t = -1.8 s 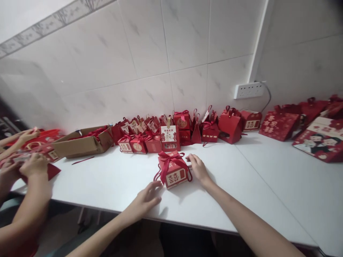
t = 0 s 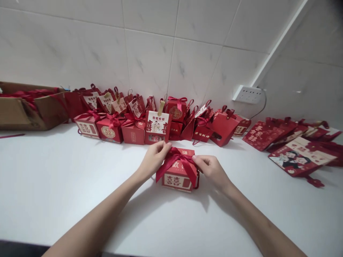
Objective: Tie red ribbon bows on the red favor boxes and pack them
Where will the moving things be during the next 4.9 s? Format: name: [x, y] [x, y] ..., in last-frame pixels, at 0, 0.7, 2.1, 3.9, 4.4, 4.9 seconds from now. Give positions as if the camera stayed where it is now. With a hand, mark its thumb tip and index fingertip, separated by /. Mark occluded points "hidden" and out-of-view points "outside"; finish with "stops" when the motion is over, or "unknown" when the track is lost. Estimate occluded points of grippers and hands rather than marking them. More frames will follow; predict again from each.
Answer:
red favor box with cream label and ribbon bow: [179, 170] [187, 170] [188, 171] hidden hidden [191, 168]
left hand: [172, 143]/[164, 154] [177, 152]/[167, 163] [175, 153]/[169, 164] [164, 152]/[166, 150] stops
right hand: [193, 156]/[203, 169] [201, 157]/[206, 171] [209, 164]/[204, 153] unknown

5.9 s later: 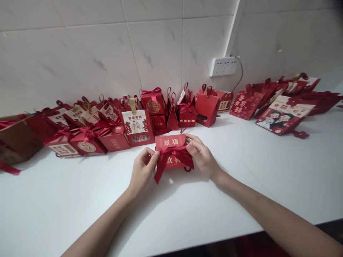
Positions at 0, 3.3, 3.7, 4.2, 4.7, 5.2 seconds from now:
red favor box with cream label and ribbon bow: [173, 152] [169, 154] [169, 154] [171, 148] [170, 150] [165, 154]
left hand: [159, 152]/[154, 161] [159, 165]/[152, 177] [159, 165]/[153, 174] [145, 149]/[146, 159] [149, 149]/[149, 158] [149, 148]/[144, 158]
right hand: [187, 144]/[188, 155] outside [140, 178]/[135, 176] [177, 149]/[179, 131] [172, 164]/[179, 132] [169, 170]/[174, 132]

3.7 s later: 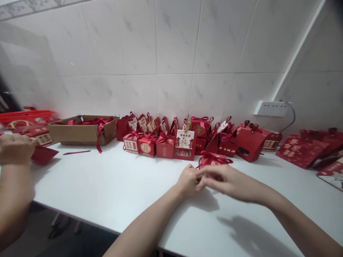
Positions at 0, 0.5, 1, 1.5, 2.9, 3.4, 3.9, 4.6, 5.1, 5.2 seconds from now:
red favor box with cream label and ribbon bow: [214, 161] [216, 167] [216, 168] [213, 170] [218, 164] [222, 165] [215, 165] [215, 166] [215, 162] [218, 163]
left hand: [203, 178]/[197, 184] [195, 160]/[193, 169] [199, 161]/[196, 169] [200, 160]/[193, 167] unknown
right hand: [203, 179]/[194, 177] [222, 170]/[223, 154] [215, 181]/[226, 155] [213, 186]/[222, 154] [216, 164]/[222, 166] [214, 168]/[219, 164] [221, 165]/[224, 168] [225, 165]/[227, 170] stops

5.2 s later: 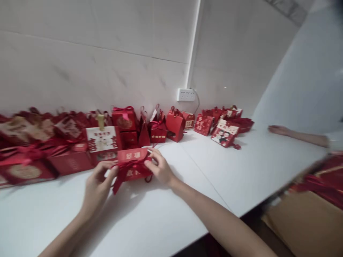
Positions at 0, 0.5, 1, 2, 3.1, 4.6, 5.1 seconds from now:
red favor box with cream label and ribbon bow: [133, 165] [131, 171] [134, 168] [133, 168] [133, 168] hidden [138, 159]
left hand: [115, 169]/[112, 172] [115, 171]/[113, 177] [115, 169]/[114, 176] [110, 167]/[113, 174] [129, 183]/[133, 179] [112, 168]/[107, 178] [99, 167]/[108, 168]
right hand: [144, 163]/[147, 165] [144, 160]/[148, 168] [146, 159]/[152, 163] [136, 184]/[145, 146] [136, 184]/[143, 148] unknown

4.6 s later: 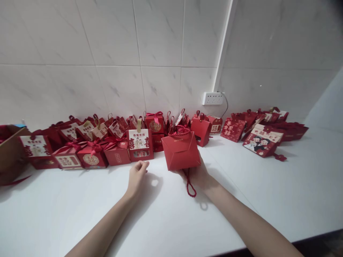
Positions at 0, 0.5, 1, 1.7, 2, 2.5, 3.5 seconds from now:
red favor box with cream label and ribbon bow: hidden [172, 156] [165, 167] stops
left hand: [148, 161]/[145, 169] [141, 159]/[146, 161] [154, 170]/[153, 170] [167, 189]/[170, 190] stops

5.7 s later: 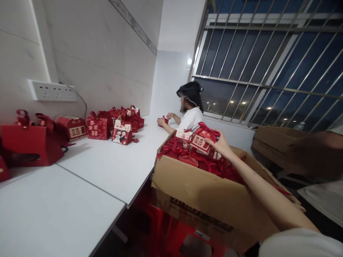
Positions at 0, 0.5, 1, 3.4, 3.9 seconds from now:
red favor box with cream label and ribbon bow: [205, 141] [192, 152] hidden hidden hidden
right hand: [204, 138]/[214, 130] [195, 152]/[193, 147] [147, 157]/[143, 154] unknown

